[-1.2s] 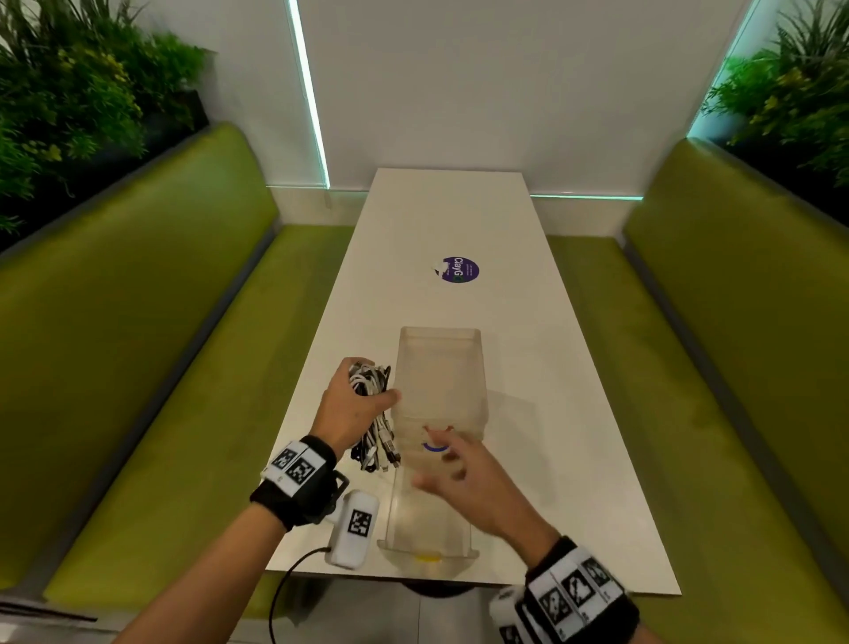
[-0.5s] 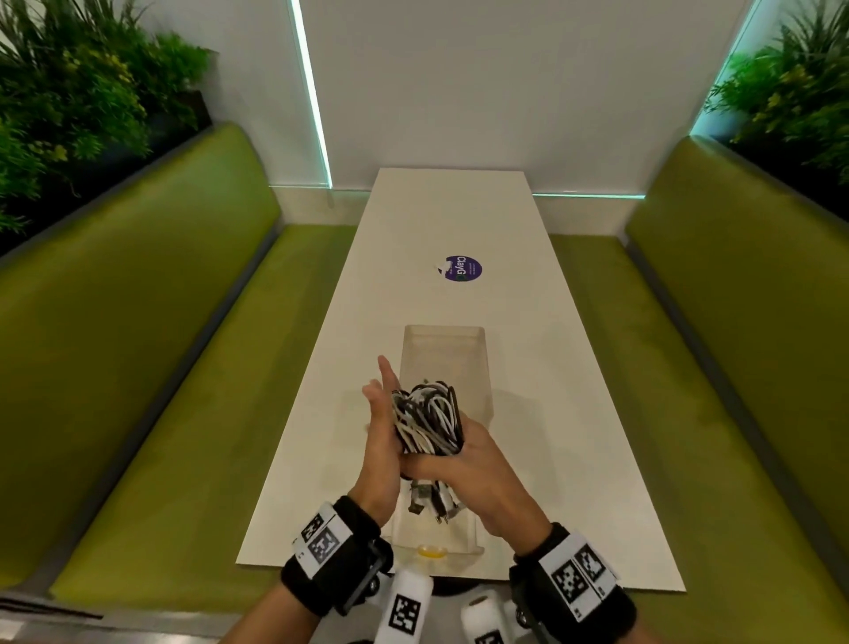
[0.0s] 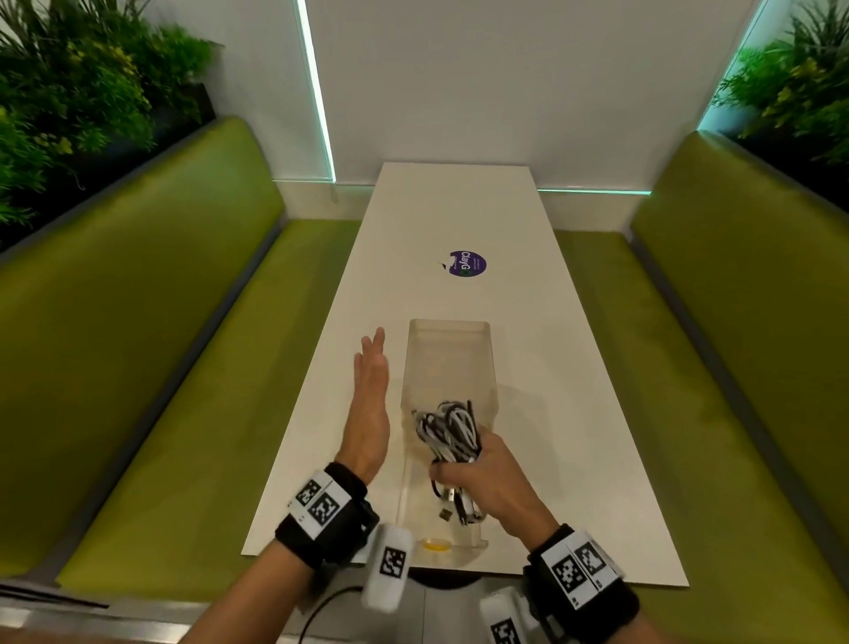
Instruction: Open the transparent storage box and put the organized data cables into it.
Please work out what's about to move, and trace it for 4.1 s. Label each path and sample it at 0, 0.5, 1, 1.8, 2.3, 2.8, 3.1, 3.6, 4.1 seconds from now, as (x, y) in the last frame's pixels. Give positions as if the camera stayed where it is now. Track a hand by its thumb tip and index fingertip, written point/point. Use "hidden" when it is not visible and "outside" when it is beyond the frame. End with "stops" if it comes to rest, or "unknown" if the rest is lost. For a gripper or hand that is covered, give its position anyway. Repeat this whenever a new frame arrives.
bundle of black and white data cables: (451, 454) (438, 468) (443, 472) (449, 476) (444, 478) (443, 473) stops
clear drawer with yellow handle: (439, 501) (439, 501) (439, 501) (439, 501) (439, 501) (439, 501) (439, 501) (439, 501) (455, 472)
left hand: (386, 355)/(380, 326) (427, 415)/(445, 371) stops
right hand: (431, 469)/(432, 441) (463, 482)/(465, 470) (425, 471)/(482, 438) (417, 559)/(466, 498) (418, 522)/(461, 472) (436, 505)/(441, 466) (432, 513)/(434, 462) (423, 481)/(435, 466) (440, 545)/(441, 479)

